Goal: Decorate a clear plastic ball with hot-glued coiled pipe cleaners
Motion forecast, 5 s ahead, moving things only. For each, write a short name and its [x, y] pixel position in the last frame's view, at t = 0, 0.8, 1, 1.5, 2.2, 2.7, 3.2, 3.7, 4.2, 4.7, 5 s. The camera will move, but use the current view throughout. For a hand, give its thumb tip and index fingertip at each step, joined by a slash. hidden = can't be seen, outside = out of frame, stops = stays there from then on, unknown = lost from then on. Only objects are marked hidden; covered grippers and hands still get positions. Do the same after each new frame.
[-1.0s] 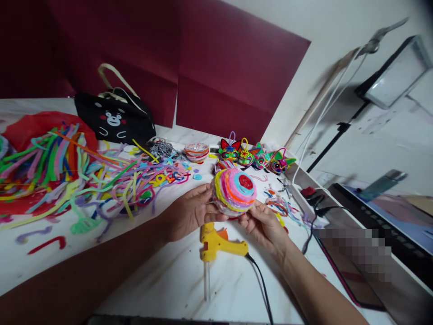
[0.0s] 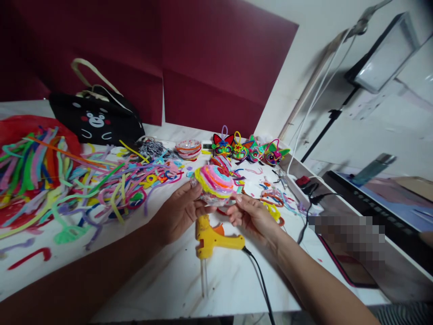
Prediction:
clear plastic ball with coiled pipe cleaners: [216, 185] [202, 177] [201, 177] [197, 176] [192, 170] [199, 176] [200, 177] [199, 177] [200, 180] [200, 179] [198, 177]
yellow hot glue gun: [210, 239] [210, 239] [210, 239] [207, 237] [212, 229] [215, 224] stops
left hand: [204, 186]/[207, 184] [199, 182]/[196, 181] [200, 182]/[195, 181] [195, 179]/[192, 180] [190, 175]/[186, 176] [196, 180]/[196, 182] [198, 181]/[198, 184] [197, 181]/[196, 183] [199, 182]/[198, 184] [195, 181]/[194, 182] [194, 178]/[190, 180]
right hand: [236, 198]/[231, 200] [230, 203]/[230, 206] [233, 201]/[231, 204] [230, 248]/[218, 234] [227, 238]/[219, 223] [219, 234]/[217, 216] [219, 234]/[216, 218] stops

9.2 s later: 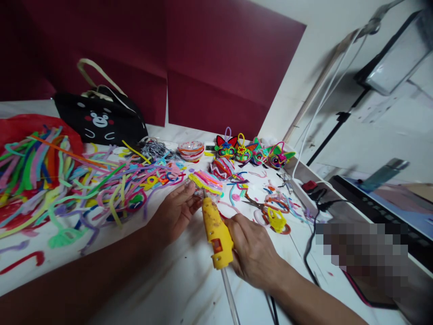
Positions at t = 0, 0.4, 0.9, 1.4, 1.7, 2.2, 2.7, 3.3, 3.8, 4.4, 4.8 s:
left hand: [197, 185]/[196, 186] [197, 185]/[197, 186] [195, 181]/[191, 183] [192, 179]/[185, 181] [192, 181]/[188, 182] [199, 186]/[198, 186] [197, 185]/[197, 186] [191, 180]/[187, 181] [186, 181]/[186, 178] [189, 181]/[186, 182] [193, 182]/[189, 183]

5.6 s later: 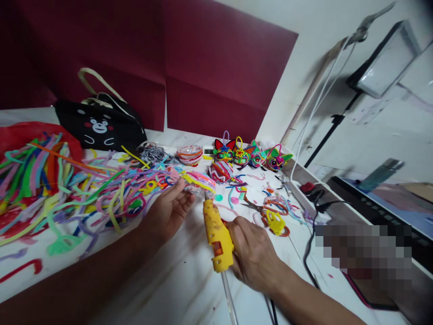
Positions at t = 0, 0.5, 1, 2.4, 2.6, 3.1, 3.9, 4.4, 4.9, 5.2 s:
clear plastic ball with coiled pipe cleaners: [198, 183] [199, 184] [199, 184] [191, 178] [190, 177] [187, 178] [192, 180] stops
yellow hot glue gun: [218, 238] [218, 239] [218, 238] [201, 257] stops
pale pink pipe cleaner: [225, 208] [225, 208] [225, 208] [225, 208] [221, 205] [218, 198] [201, 190] stops
left hand: [183, 184]/[183, 181] [185, 184]/[183, 182] [184, 184]/[183, 180] [178, 177]/[177, 176] [180, 178]/[178, 178] [187, 179]/[183, 180] [194, 186]/[190, 186] [196, 187]/[194, 187] [201, 190]/[196, 187] [201, 191]/[197, 188]
right hand: [223, 248]/[222, 233] [224, 248]/[222, 232] [224, 248]/[222, 233] [210, 269]/[207, 239] [227, 219]/[222, 215] [222, 202]/[221, 204] [208, 195]/[206, 200] stops

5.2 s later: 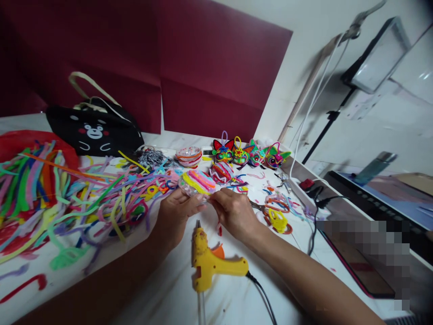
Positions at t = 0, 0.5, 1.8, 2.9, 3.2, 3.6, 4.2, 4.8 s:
clear plastic ball with coiled pipe cleaners: [198, 185] [197, 185] [199, 186] [201, 189] [201, 188] [202, 188] [205, 190] [206, 190]
left hand: [205, 195]/[200, 192] [209, 199]/[202, 189] [200, 193]/[195, 190] [199, 194]/[187, 194] [198, 194]/[189, 192] [195, 193]/[188, 192] [195, 193]/[189, 189] [195, 191]/[193, 188]
right hand: [212, 201]/[210, 205] [213, 202]/[209, 205] [207, 201]/[214, 203] [207, 202]/[219, 202] [208, 203]/[220, 202] [210, 202]/[221, 189] [212, 204]/[213, 178] [211, 203]/[214, 180]

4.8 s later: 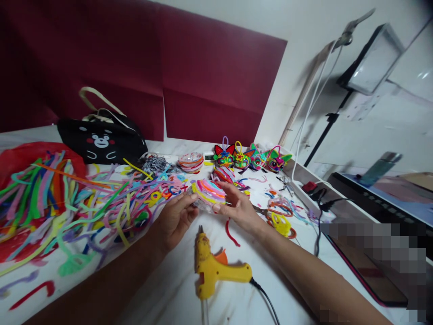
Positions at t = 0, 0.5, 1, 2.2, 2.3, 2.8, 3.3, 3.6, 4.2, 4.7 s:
clear plastic ball with coiled pipe cleaners: [208, 195] [207, 195] [208, 195] [207, 195] [207, 195] [207, 195] [195, 185] [194, 182] [194, 183] [204, 189]
yellow hot glue gun: [210, 268] [210, 268] [210, 268] [210, 268] [210, 268] [210, 268] [210, 268] [210, 268] [216, 266] [240, 228]
right hand: [213, 208]/[215, 184] [213, 208]/[216, 185] [213, 210]/[217, 184] [214, 210]/[218, 184] [214, 211]/[218, 184] [213, 215]/[218, 184] [219, 230]/[220, 224] [236, 292]/[219, 263] [236, 276]/[220, 260] [243, 247]/[238, 242]

